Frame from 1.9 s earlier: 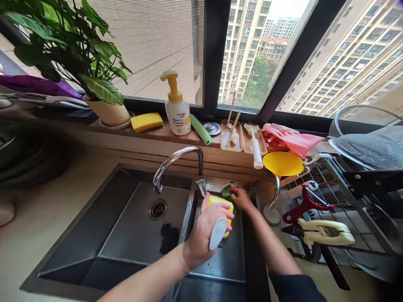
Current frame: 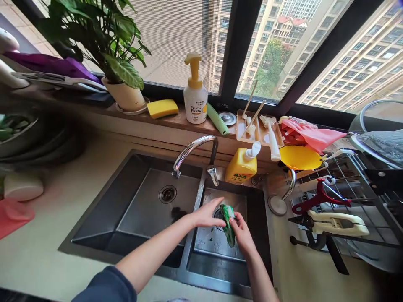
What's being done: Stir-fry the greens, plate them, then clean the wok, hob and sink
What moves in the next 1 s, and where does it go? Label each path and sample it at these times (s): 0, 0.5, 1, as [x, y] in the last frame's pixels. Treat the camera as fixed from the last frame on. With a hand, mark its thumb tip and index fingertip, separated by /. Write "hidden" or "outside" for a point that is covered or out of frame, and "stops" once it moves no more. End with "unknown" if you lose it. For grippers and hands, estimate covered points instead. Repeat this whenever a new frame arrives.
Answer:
green and white striped dishcloth: [228, 223] [212, 239] [228, 234]
left hand: [225, 225]/[226, 199] [220, 252]/[222, 240] [223, 243]/[229, 238]
right hand: [230, 218]/[228, 216] [222, 244]/[217, 226] [227, 239]/[225, 230]

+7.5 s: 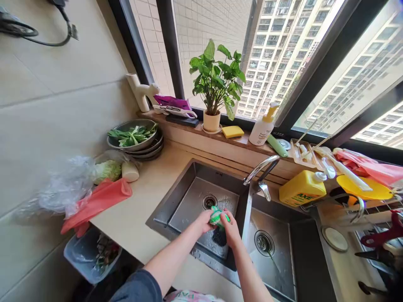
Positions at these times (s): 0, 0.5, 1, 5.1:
green and white striped dishcloth: [217, 217] [217, 212] [217, 215] [215, 225]
right hand: [220, 214]/[218, 214] [215, 206]/[212, 208] [223, 203]/[219, 209] [231, 222]/[215, 210]

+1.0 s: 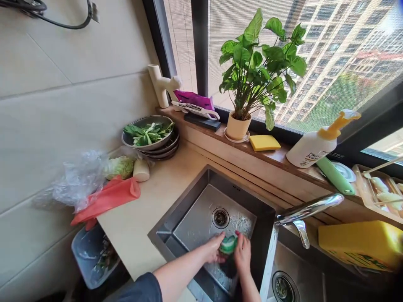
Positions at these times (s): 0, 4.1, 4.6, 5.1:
green and white striped dishcloth: [229, 244] [227, 266] [240, 242] [226, 250]
right hand: [239, 233]/[233, 236] [248, 266]/[229, 245] [235, 245]/[235, 244] [224, 253]/[227, 247]

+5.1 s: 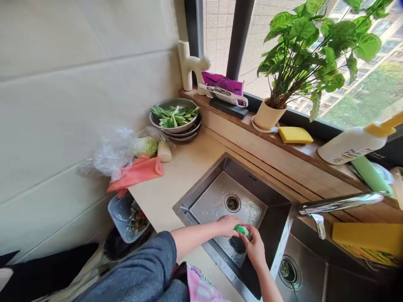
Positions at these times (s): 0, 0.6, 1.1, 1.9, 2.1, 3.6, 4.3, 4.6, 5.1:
green and white striped dishcloth: [242, 230] [207, 179] [195, 149] [176, 195] [187, 212] [247, 274] [296, 294] [279, 266] [273, 250]
left hand: [239, 237]/[241, 229] [201, 181]/[202, 181] [203, 150]/[204, 146] [180, 205]/[185, 200] [188, 228]/[195, 225] [253, 279]/[244, 269] [245, 256]/[242, 247] stops

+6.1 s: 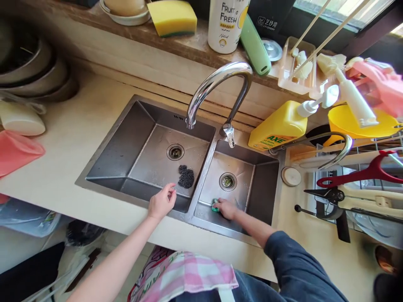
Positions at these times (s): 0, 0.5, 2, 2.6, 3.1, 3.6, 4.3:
green and white striped dishcloth: [216, 206] [242, 185] [173, 173] stops
metal drain strainer basket: [228, 181] [228, 181] [227, 181] [138, 201] outside [20, 225] [6, 233]
left hand: [174, 192]/[175, 186] [174, 192]/[175, 187] [174, 192]/[178, 194] [120, 221]/[126, 217] [32, 234]/[41, 230] [26, 230]/[37, 229] [26, 229]/[36, 229]
right hand: [223, 207]/[218, 205] [244, 183]/[243, 178] [223, 184]/[225, 185] unknown

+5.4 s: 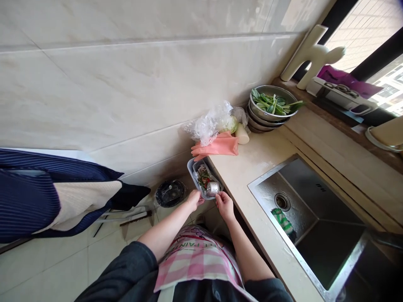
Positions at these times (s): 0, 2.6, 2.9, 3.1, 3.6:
metal drain strainer basket: [282, 201] [281, 201] [282, 200] [285, 204] [250, 194]
right hand: [215, 195]/[217, 198] [279, 206]/[278, 205] [285, 207]/[282, 205] [287, 209]/[284, 209] [255, 204]/[254, 204]

